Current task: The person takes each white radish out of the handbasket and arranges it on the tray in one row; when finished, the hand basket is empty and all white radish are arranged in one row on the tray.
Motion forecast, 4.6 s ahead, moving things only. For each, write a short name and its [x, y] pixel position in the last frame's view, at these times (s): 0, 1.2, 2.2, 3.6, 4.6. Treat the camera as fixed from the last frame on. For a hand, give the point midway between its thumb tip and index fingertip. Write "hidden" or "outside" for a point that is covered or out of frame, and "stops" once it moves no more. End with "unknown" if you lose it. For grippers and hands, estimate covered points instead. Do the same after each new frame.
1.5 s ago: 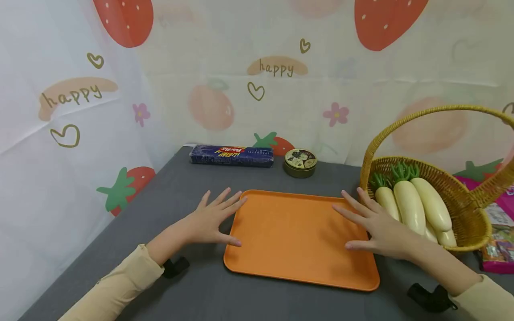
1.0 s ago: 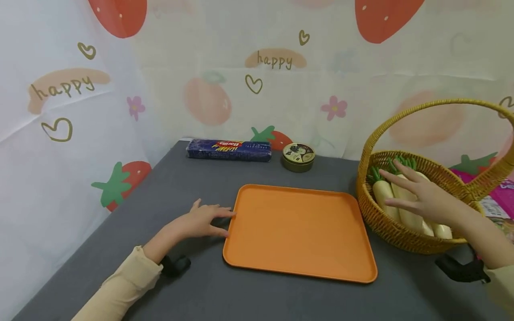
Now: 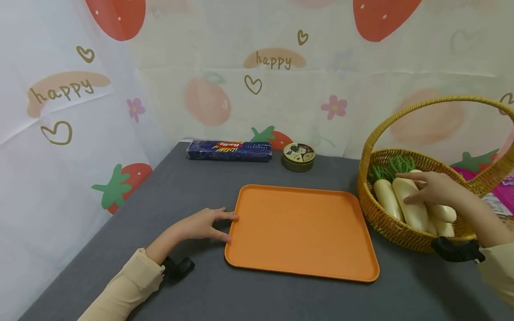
white radish with green leaves: [411, 204] [414, 199] [398, 208] [315, 213] [274, 218]
right hand: [386, 186] [388, 179] [381, 184] [303, 193] [263, 199]

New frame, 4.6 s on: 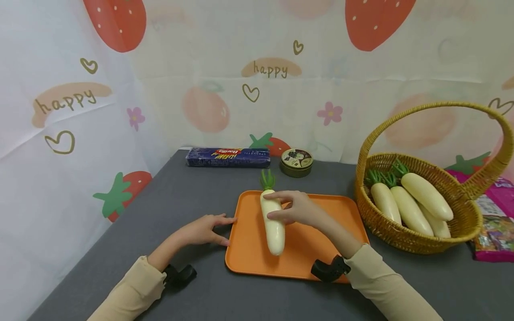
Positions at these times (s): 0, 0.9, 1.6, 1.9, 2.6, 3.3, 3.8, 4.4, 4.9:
white radish with green leaves: [273, 222] [253, 230] stops
right hand: [262, 203] [243, 211] [241, 212] [240, 213] [307, 193] [393, 169] [402, 183] [402, 191] [400, 180]

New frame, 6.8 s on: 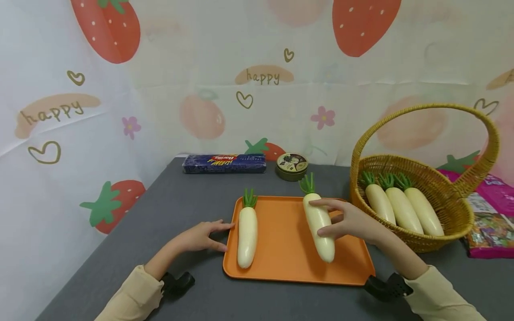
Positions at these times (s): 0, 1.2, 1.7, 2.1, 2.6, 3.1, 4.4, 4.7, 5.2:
white radish with green leaves: [320, 227] [276, 236] stops
right hand: [307, 212] [263, 223] [266, 217] [290, 201] [345, 174] [361, 165] [361, 188] [358, 189] [357, 191]

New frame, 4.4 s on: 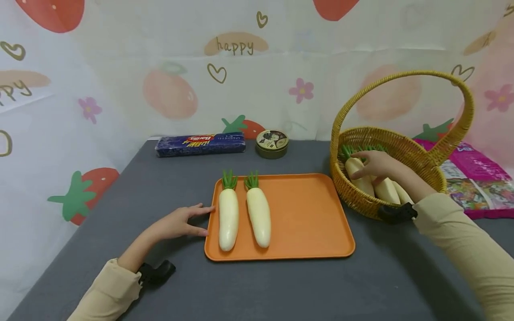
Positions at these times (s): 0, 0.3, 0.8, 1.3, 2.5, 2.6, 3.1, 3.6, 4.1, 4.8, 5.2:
white radish with green leaves: [360, 177] [360, 178] [359, 178] [359, 177] [367, 166] [367, 167] [366, 182] [364, 204] [344, 215] [310, 213] [297, 215]
right hand: [341, 165] [338, 167] [337, 168] [336, 166] [351, 146] [352, 147] [352, 159] [346, 178] [325, 190] [294, 189] [282, 192]

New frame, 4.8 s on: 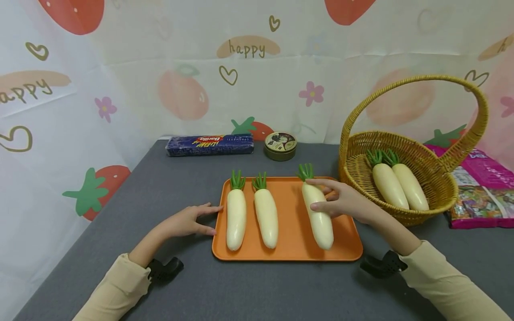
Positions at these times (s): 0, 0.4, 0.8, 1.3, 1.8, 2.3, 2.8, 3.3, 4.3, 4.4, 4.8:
white radish with green leaves: [318, 215] [304, 217] [299, 219] [293, 219] stops
right hand: [302, 191] [290, 193] [284, 197] [277, 197] [274, 197] [280, 194] [311, 176] [352, 151] [365, 134] [364, 136] [363, 153]

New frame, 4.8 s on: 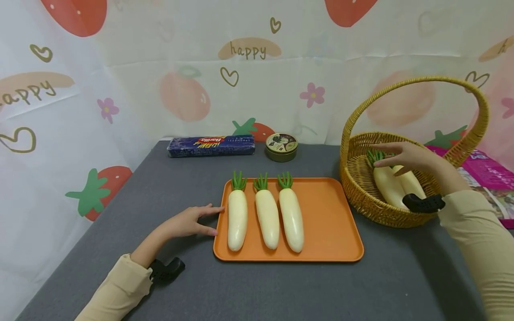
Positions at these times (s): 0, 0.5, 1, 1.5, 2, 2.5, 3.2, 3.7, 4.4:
white radish with green leaves: [390, 186] [386, 187] [381, 185] [382, 185] [380, 173] [380, 171] [377, 179] [369, 202] [338, 218]
right hand: [363, 153] [364, 166] [359, 173] [359, 172] [362, 157] [364, 151] [362, 153] [354, 173] [325, 192]

